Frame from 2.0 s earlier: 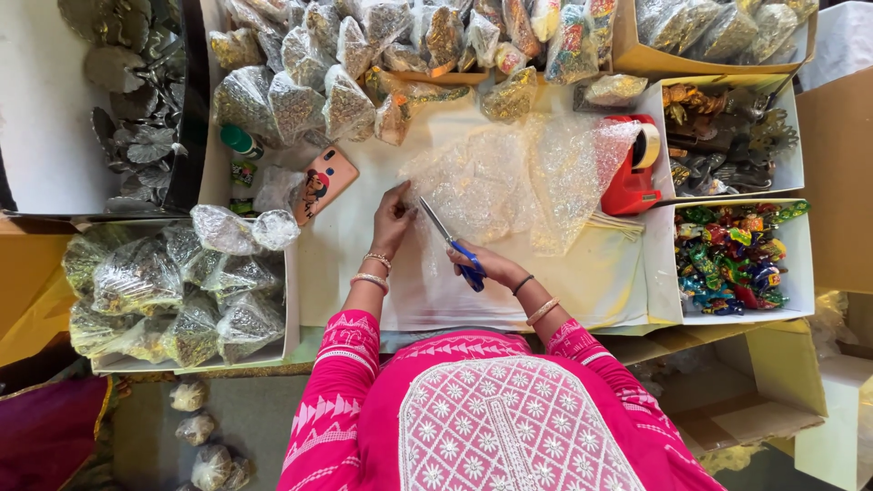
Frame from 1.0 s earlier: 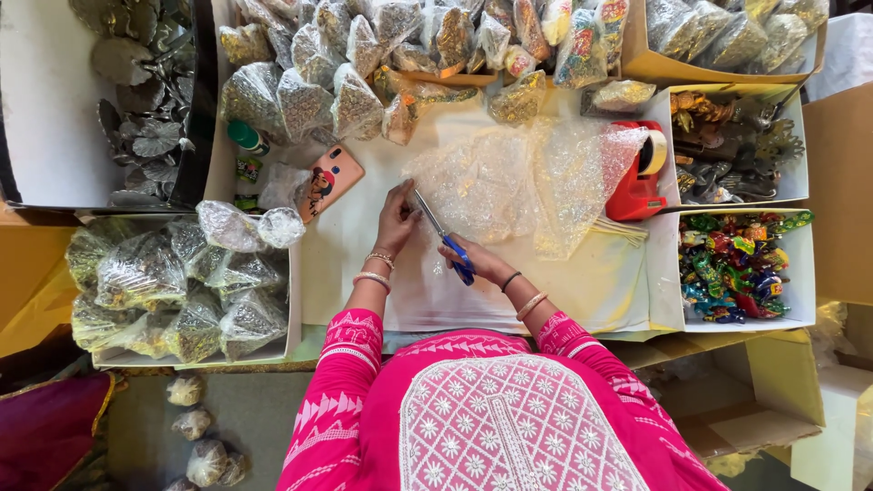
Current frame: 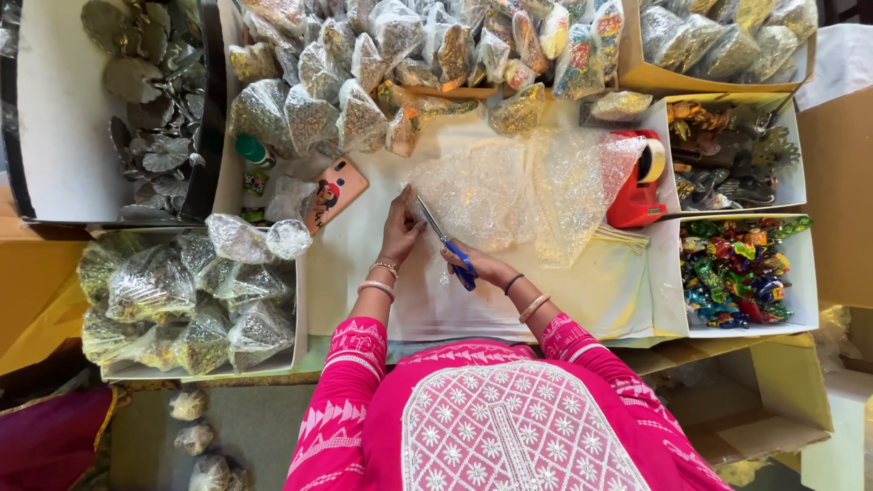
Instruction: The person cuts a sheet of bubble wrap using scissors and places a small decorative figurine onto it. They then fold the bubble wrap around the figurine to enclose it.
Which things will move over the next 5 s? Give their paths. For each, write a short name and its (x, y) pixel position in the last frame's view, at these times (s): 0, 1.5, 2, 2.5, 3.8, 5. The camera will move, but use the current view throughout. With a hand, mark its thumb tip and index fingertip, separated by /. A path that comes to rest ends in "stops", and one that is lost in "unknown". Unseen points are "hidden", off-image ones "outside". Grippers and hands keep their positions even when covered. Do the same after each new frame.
blue-handled scissors: (447, 244) (444, 228) (446, 226) (443, 215) (509, 280) (525, 297)
thin bubble wrap strip: hidden (436, 264) (438, 260) (435, 253) (419, 241) hidden
left hand: (426, 225)/(410, 184) (426, 226)/(410, 187) (425, 225)/(410, 187) (426, 224)/(413, 186) (403, 235)/(400, 227) (487, 252)/(493, 232)
right hand: (442, 251)/(448, 262) (434, 236)/(445, 243) (437, 231)/(447, 239) (433, 221)/(440, 228) (522, 301)/(525, 272) (712, 394)/(721, 399)

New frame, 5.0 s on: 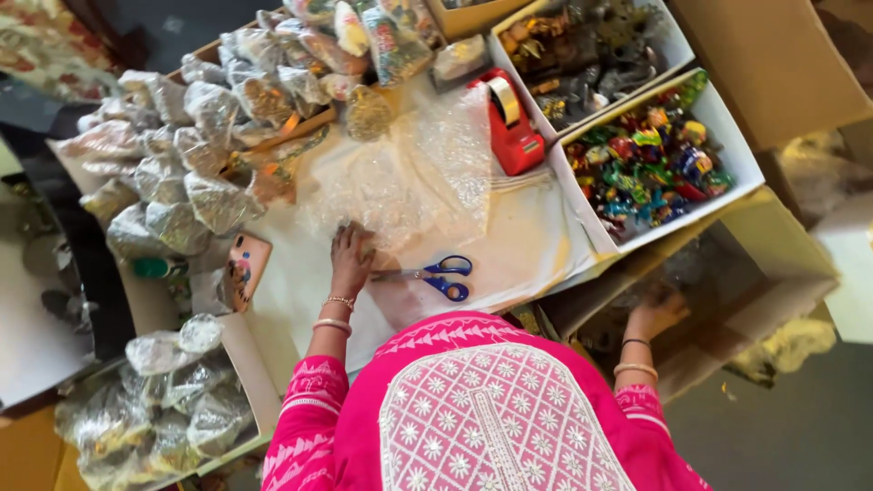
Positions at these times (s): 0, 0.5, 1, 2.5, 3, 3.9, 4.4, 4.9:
blue-handled scissors: (427, 276) (427, 276) (421, 274) (497, 203) stops
clear bubble wrap sheet: (375, 194) (375, 194) (363, 208) (370, 231) (370, 223) (368, 219) (380, 219) (381, 215)
left hand: (374, 252)/(368, 232) (360, 260)/(340, 231) (363, 258)/(344, 226) (344, 275)/(317, 241) (341, 277)/(330, 279) (317, 272)/(310, 274) (381, 241)/(361, 212) (376, 241)/(362, 227)
right hand: (655, 282)/(667, 283) (612, 200)/(609, 201) (444, 290)/(426, 262) (413, 247)/(391, 199) (388, 260)/(380, 244) (402, 251)/(402, 248) (411, 199)/(407, 173) (404, 181)/(411, 170)

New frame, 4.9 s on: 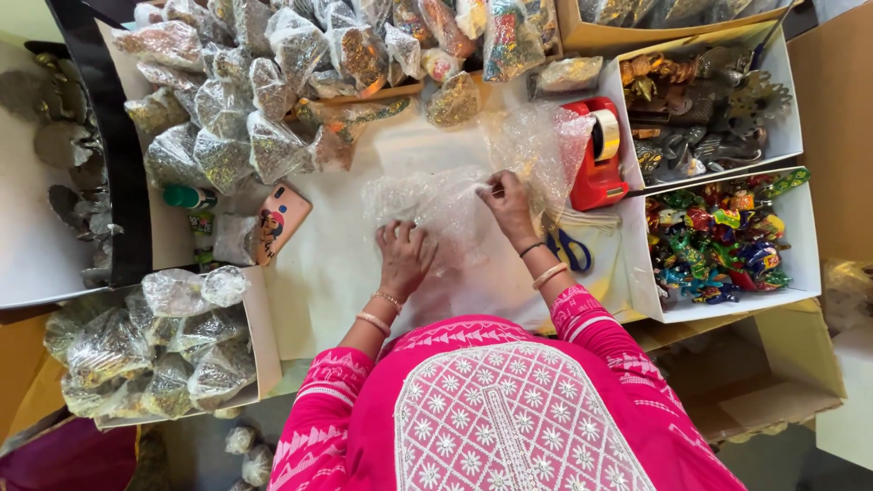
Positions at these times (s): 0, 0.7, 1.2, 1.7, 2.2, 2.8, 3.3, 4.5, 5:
clear bubble wrap sheet: (436, 214) (444, 223) (453, 225) (453, 230) (445, 235) (428, 239) (429, 242) (449, 242) (433, 216)
left hand: (437, 249)/(426, 230) (457, 187)/(449, 180) (444, 175)/(443, 182) (461, 195)/(455, 201) (468, 204)/(459, 203) (463, 212)/(454, 210) (459, 210)/(450, 208) (448, 198)/(440, 176) (446, 263)/(437, 229)
right hand: (478, 194)/(488, 185) (463, 193)/(480, 178) (465, 193)/(475, 182) (480, 183)/(483, 186) (476, 192)/(477, 195) (471, 196)/(471, 199) (473, 193)/(477, 191) (469, 190)/(472, 188) (510, 180)/(516, 154)

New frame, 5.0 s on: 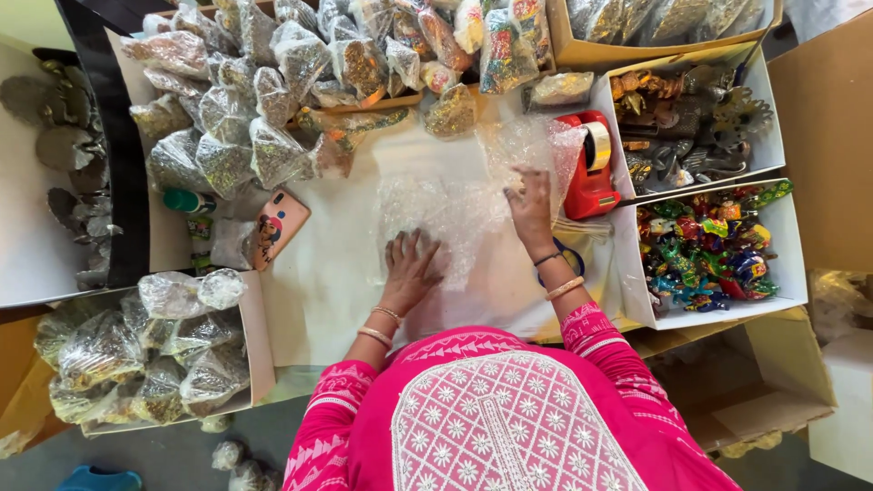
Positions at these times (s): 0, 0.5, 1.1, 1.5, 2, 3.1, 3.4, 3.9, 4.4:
blue-handled scissors: (566, 255) (528, 246) (552, 258) (528, 279) (460, 259) (449, 240) (445, 234) (444, 228) (444, 222)
clear bubble wrap sheet: (430, 225) (384, 246) (384, 246) (384, 246) (384, 246) (376, 242) stops
triangular bubble wrap piece: (535, 161) (531, 179) stops
left hand: (441, 272)/(433, 238) (414, 261)/(405, 242) (441, 233)/(411, 205) (443, 248)/(424, 213) (442, 255)/(419, 221) stops
right hand: (506, 192)/(513, 166) (536, 246)/(538, 240) (561, 272)/(572, 248) (537, 304)/(543, 274) (470, 280)/(476, 264) (449, 254)/(464, 256) (443, 248)/(459, 246) (441, 242)/(456, 246) (440, 236)/(457, 237)

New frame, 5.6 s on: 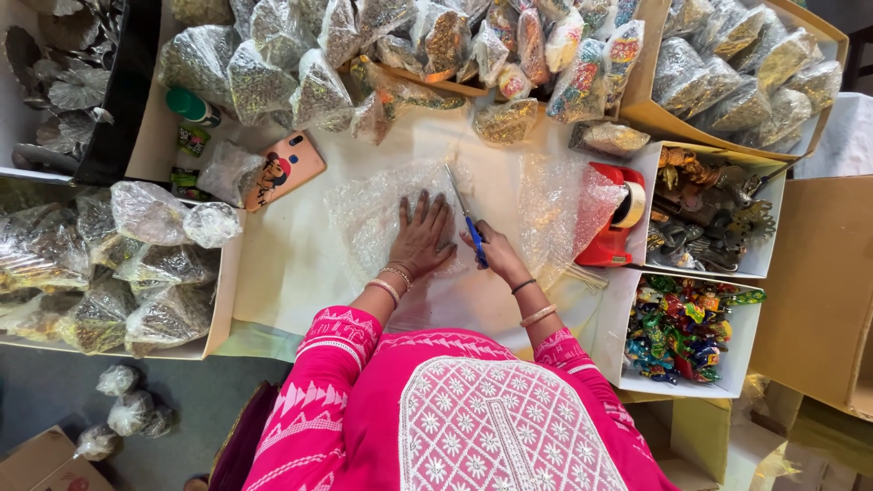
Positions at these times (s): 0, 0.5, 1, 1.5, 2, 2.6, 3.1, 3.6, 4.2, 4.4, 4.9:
blue-handled scissors: (468, 218) (470, 215) (468, 203) (493, 233) (496, 258) stops
clear bubble wrap sheet: (396, 215) (396, 216) (393, 215) (391, 214) (399, 220) (444, 219) (444, 219) (444, 219) (444, 219) (444, 219) (449, 226)
left hand: (453, 249)/(445, 203) (454, 248)/(445, 204) (453, 247)/(445, 204) (454, 248)/(444, 205) (440, 241)/(437, 215) (425, 271)/(414, 226) (434, 269)/(424, 221) (438, 257)/(424, 217) (421, 260)/(423, 219) (432, 265)/(433, 224) (412, 257)/(415, 217)
right hand: (460, 232)/(472, 240) (460, 233)/(478, 233) (461, 221)/(476, 226) (488, 252)/(508, 238) (498, 229)/(501, 198) (578, 264)/(587, 263) (637, 452)/(644, 457) (645, 440)/(650, 441) (661, 362)/(663, 361) (552, 302)/(564, 296) (488, 283)/(483, 278)

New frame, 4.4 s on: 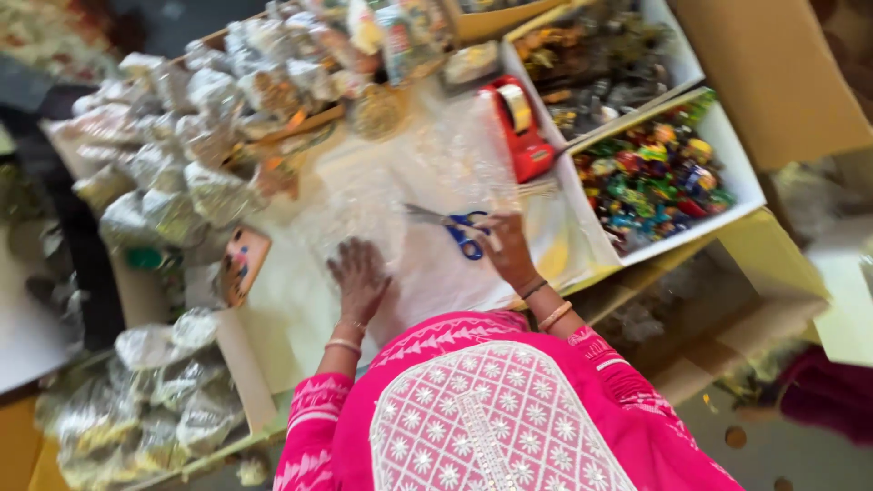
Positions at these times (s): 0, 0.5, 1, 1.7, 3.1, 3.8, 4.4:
blue-handled scissors: (450, 224) (450, 224) (450, 224) (506, 226) (508, 235) stops
clear bubble wrap sheet: (357, 225) (373, 233) (382, 228) (371, 227) stops
left hand: (388, 272)/(361, 240) (360, 277)/(340, 245) (383, 250)/(358, 214) (362, 262)/(342, 240) (377, 252)/(352, 222) (363, 281)/(340, 259) (366, 276)/(342, 253)
right hand: (476, 237)/(479, 225) (433, 256)/(427, 255) (437, 245)/(428, 222) (495, 225)/(498, 205) (430, 265)/(413, 242) (587, 200)/(610, 180) (609, 187)/(618, 188)

